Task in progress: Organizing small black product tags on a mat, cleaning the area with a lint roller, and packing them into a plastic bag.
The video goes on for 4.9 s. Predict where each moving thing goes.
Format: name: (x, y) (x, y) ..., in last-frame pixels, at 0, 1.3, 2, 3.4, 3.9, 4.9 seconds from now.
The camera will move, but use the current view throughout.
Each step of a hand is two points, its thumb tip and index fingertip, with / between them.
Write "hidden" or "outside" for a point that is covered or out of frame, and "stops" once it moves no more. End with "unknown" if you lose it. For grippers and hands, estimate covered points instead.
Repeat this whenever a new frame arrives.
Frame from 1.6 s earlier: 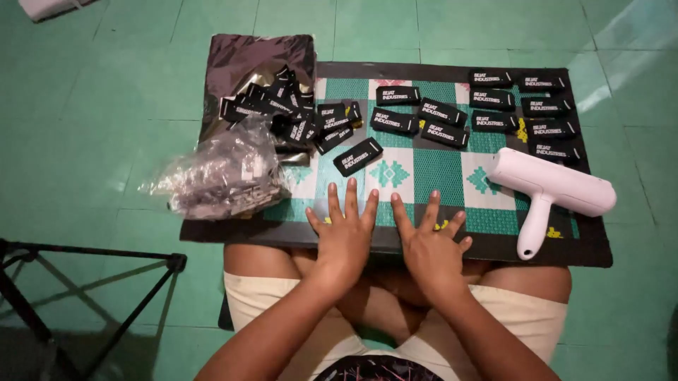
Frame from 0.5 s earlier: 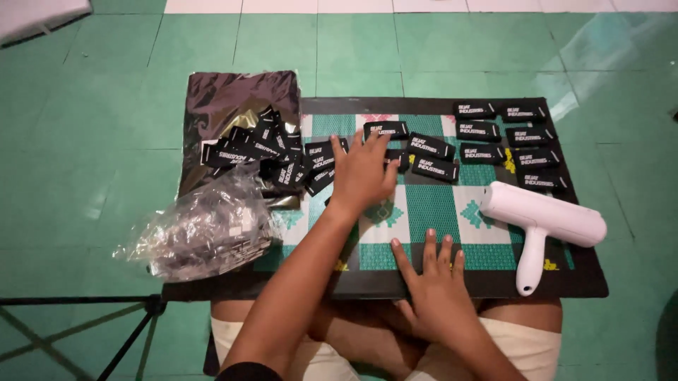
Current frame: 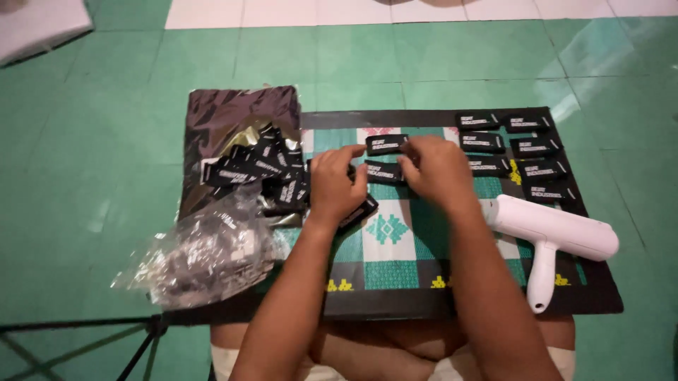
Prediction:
black product tag: hidden (427, 158) (427, 161) hidden (431, 192) (391, 229)
left hand: (365, 168)/(365, 149) (388, 150)/(390, 133) (387, 156)/(388, 141) (314, 201)/(306, 175) (366, 194)/(375, 171) (360, 176)/(362, 168)
right hand: (403, 162)/(405, 153) (434, 165)/(432, 147) (435, 167)/(434, 154) (394, 177)/(395, 155) (427, 204)/(432, 185) (392, 247)/(387, 217)

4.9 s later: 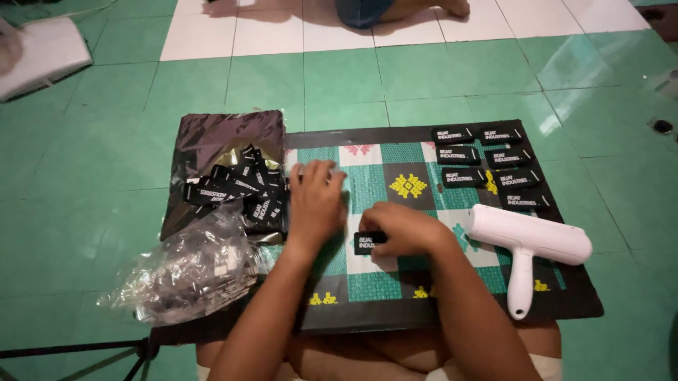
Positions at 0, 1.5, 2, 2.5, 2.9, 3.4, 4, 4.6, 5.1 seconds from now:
black product tag: (373, 242) (387, 254) (384, 265) (390, 258) (392, 262) stops
left hand: (342, 192)/(344, 184) (374, 264)/(369, 249) (371, 276)/(363, 263) (375, 269)/(368, 263) (376, 274)/(370, 268) (377, 273)/(368, 268) (371, 275)/(364, 265) (374, 275)/(369, 268) (379, 276)/(370, 266)
right hand: (374, 259)/(369, 231) (396, 268)/(407, 255) (397, 276)/(404, 266) (404, 265)/(408, 257) (400, 274)/(406, 262) stops

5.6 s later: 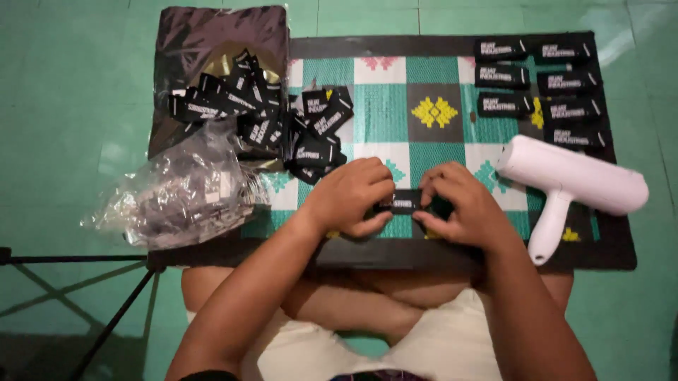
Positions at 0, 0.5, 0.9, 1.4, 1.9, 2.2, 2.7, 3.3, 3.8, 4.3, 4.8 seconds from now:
black product tag: (403, 201) (397, 215) (397, 208) (396, 212) (411, 214) (416, 214) (419, 214) (420, 214) (422, 216) (423, 210) (426, 189)
left hand: (394, 214)/(384, 200) (380, 263)/(375, 216) (356, 271)/(383, 215) (389, 236)/(389, 199) (394, 228)/(394, 212) (400, 228)/(396, 219) (405, 228)/(403, 215) (400, 225)/(398, 224) (401, 226)/(402, 218) (403, 222)/(404, 212) (406, 201)/(405, 188)
right hand: (413, 214)/(427, 205) (410, 225)/(423, 218) (410, 219)/(420, 212) (408, 223)/(420, 215) (424, 228)/(436, 218) (430, 225)/(440, 218) (434, 224)/(437, 219) (436, 227)/(441, 222) (439, 225)/(447, 223) (447, 218)/(451, 216) (447, 197)/(449, 192)

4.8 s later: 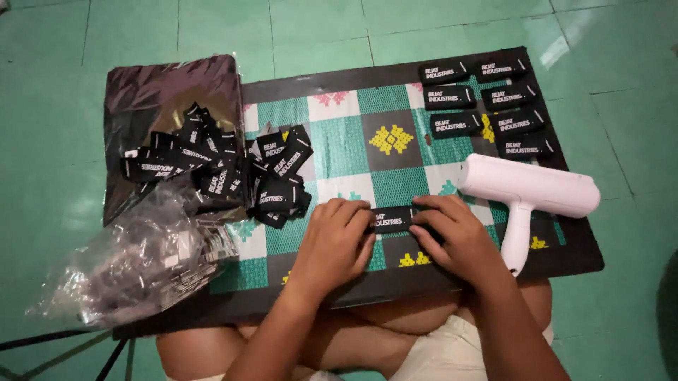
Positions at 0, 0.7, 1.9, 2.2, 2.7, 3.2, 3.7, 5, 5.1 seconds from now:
bunch of black product tags: (169, 155) (169, 155) (169, 155) (169, 155) (169, 155) (169, 155) (189, 148) (191, 146) (192, 143)
left hand: (373, 235)/(370, 223) (371, 230)/(372, 223) (375, 231)/(380, 226) (380, 233)/(378, 228) (357, 254)/(356, 235) (279, 259)/(279, 250) (286, 250)/(281, 246) stops
right hand: (413, 226)/(414, 221) (411, 222)/(411, 219) (399, 228)/(397, 222) (411, 228)/(408, 224) (414, 228)/(412, 223) (295, 216)/(274, 198) (209, 169)/(205, 158) (218, 188)/(203, 172) (222, 178)/(213, 167)

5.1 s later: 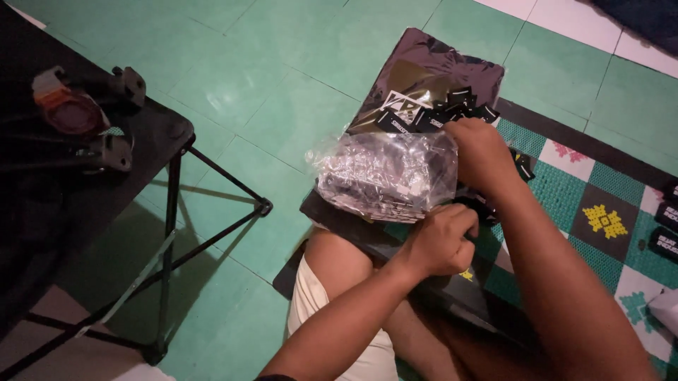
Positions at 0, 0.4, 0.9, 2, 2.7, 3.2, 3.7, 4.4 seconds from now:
black product tag: hidden hidden hidden (579, 277) (577, 291) stops
bunch of black product tags: (453, 114) (463, 113) (470, 135) stops
left hand: (465, 241)/(471, 235) (465, 240)/(471, 236) (480, 244)/(484, 244) (551, 279)/(552, 268) (553, 291)/(546, 280) (549, 287)/(548, 275) (557, 284)/(545, 278) (559, 283)/(547, 278)
right hand: (442, 152)/(445, 140) (467, 136)/(465, 126) (544, 224)/(563, 233) (590, 299)/(600, 292) (588, 314)/(598, 309) (599, 314)/(606, 310) stops

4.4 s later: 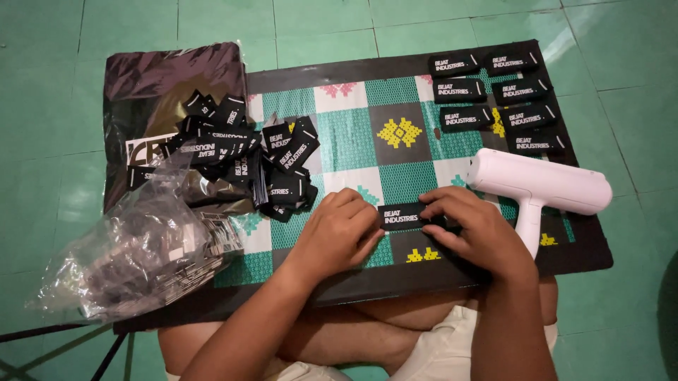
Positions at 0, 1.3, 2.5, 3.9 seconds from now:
left hand: (382, 226)/(370, 228) (388, 230)/(385, 225) (388, 229)/(385, 227) (380, 266)/(379, 237)
right hand: (427, 228)/(426, 217) (425, 226)/(425, 219) (427, 227)/(427, 219) (506, 210)/(552, 210)

